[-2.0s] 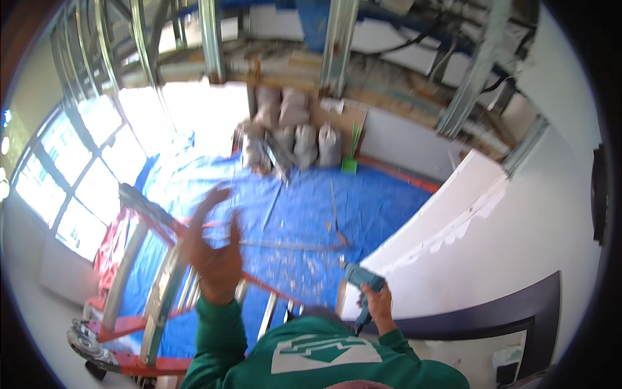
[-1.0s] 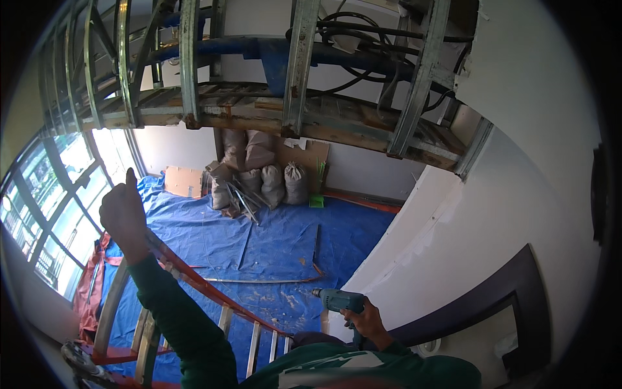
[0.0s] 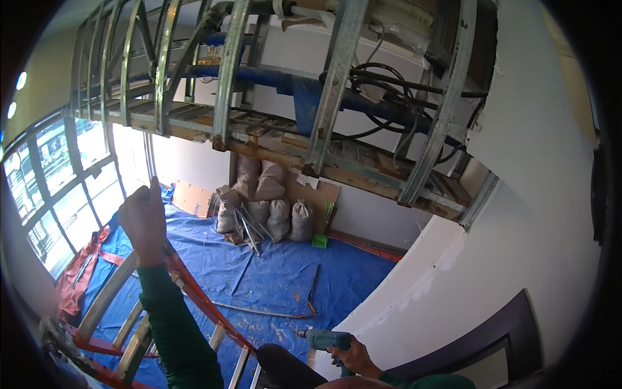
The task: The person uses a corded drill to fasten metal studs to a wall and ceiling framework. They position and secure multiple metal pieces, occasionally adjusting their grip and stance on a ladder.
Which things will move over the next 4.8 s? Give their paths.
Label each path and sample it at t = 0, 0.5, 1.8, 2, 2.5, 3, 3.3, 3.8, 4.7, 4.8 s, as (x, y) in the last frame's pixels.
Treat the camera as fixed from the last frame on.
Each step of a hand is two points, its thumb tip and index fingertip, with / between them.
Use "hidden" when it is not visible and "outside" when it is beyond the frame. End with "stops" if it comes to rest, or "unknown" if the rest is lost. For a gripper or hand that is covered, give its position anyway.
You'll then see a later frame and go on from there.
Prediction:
teal corded drill: (328, 340) (308, 330) (269, 262) (270, 242) (248, 166) (157, 189) (137, 198) (159, 211) stops
left hand: (154, 179)/(150, 204) (153, 186)/(148, 205) (156, 212)/(152, 232) (155, 212)/(151, 232) (168, 213)/(159, 226) (124, 176)/(137, 182) (111, 175)/(118, 180) (140, 184)/(131, 192) (151, 183)/(140, 184) (151, 183)/(140, 183)
right hand: (330, 349)/(337, 343) (312, 340)/(318, 331) (276, 269)/(281, 264) (278, 250)/(283, 245) (268, 175)/(255, 180) (168, 211)/(180, 184) (256, 46)/(257, 49) (289, 19)/(294, 3) (300, 11)/(298, 7) (302, 12)/(299, 9)

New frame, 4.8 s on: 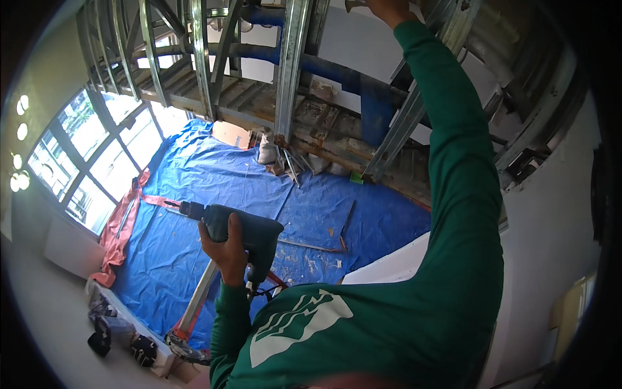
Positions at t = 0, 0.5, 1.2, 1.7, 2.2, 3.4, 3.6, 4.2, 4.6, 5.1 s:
left hand: (232, 215)/(218, 210) (233, 215)/(218, 212) (239, 217)/(222, 213) (245, 220)/(225, 217) (249, 225)/(226, 218) (252, 230)/(229, 227) stops

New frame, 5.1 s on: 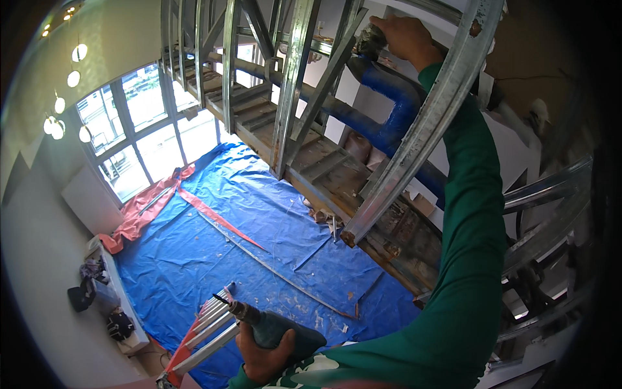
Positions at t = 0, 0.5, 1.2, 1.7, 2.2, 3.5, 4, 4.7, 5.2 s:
teal corded drill: (287, 335) (283, 333) (286, 328) (287, 328) (284, 324) (286, 326) (275, 317) (274, 316) (300, 331)
left hand: (291, 333)/(266, 317) (286, 325)/(263, 308) (290, 317)/(270, 308) (290, 316)/(267, 304) (285, 312)/(265, 301) (287, 314)/(267, 303) (270, 305)/(252, 289) (274, 305)/(252, 289) (301, 325)/(283, 306)
right hand: (396, 35)/(373, 16) (387, 45)/(372, 24) (457, 73)/(459, 67) (448, 86)/(455, 68) (467, 107)/(481, 106) (436, 235)/(437, 217) unknown

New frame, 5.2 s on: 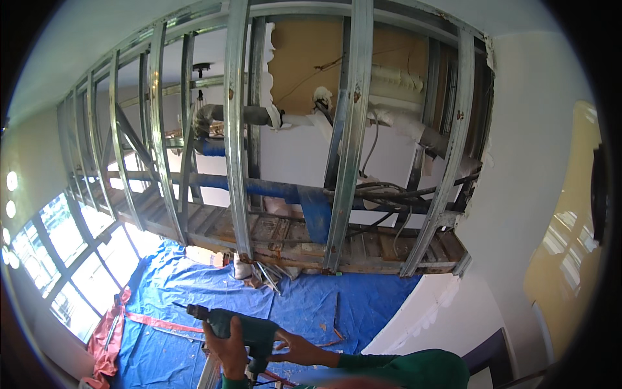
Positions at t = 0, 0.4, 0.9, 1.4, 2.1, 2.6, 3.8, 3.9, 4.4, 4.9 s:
teal corded drill: (245, 331) (291, 301) (397, 221) (450, 208) (494, 131) (505, 79) (505, 60) (502, 55) (513, 51) (507, 62)
left hand: (234, 318)/(219, 314) (279, 290)/(266, 273) (264, 346)/(246, 329) (262, 354)/(246, 331) (261, 350)/(245, 327) (259, 348)/(242, 326) (259, 349)/(244, 324) (259, 350)/(244, 325) (260, 352)/(243, 336) (259, 349)/(244, 333)
right hand: (267, 355)/(265, 332) (291, 326)/(289, 312) (384, 255)/(385, 241) (422, 236)/(436, 222) (478, 149)/(498, 147) (496, 82)/(511, 87) (500, 71)/(519, 68) (499, 67)/(518, 62) (505, 57)/(523, 61) (499, 71)/(520, 70)

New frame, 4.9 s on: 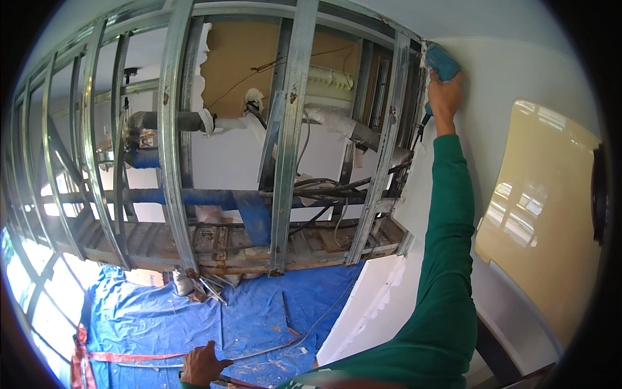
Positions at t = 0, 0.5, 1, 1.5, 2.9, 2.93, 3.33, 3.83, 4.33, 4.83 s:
teal corded drill: (441, 62) (449, 63) (437, 77) (450, 66) (464, 100) (464, 101) (463, 92) (458, 66) (454, 66) (453, 68)
left hand: (233, 363)/(212, 351) (229, 362)/(208, 343) (229, 363)/(208, 345) (228, 362)/(206, 342) (228, 368)/(209, 344) (228, 368)/(209, 344) (226, 369)/(208, 343) stops
right hand: (433, 70)/(454, 69) (443, 73)/(457, 72) (435, 85)/(452, 80) (444, 77)/(465, 74) (459, 60)/(460, 64) (459, 61)/(461, 64) (457, 70)/(460, 70) (450, 73)/(458, 72) stops

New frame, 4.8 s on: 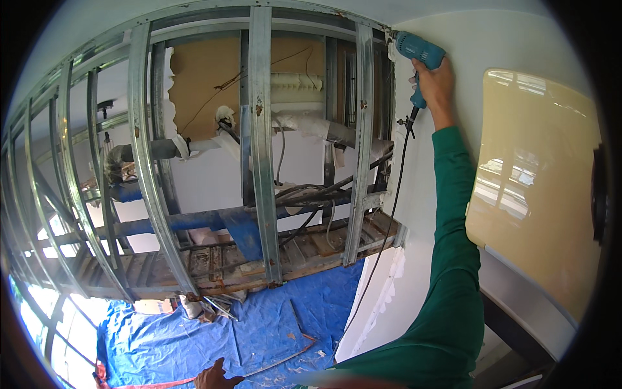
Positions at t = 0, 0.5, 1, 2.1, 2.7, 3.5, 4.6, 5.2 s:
teal corded drill: (420, 51) (422, 49) (417, 47) (422, 37) (427, 40) (396, 155) (407, 239) (407, 235)
right hand: (414, 59)/(426, 57) (416, 59)/(426, 57) (413, 59)/(431, 53) (413, 46)/(427, 42) (421, 48)/(426, 47) (400, 115)/(409, 108) (398, 252)/(415, 245) (401, 249)/(415, 241)

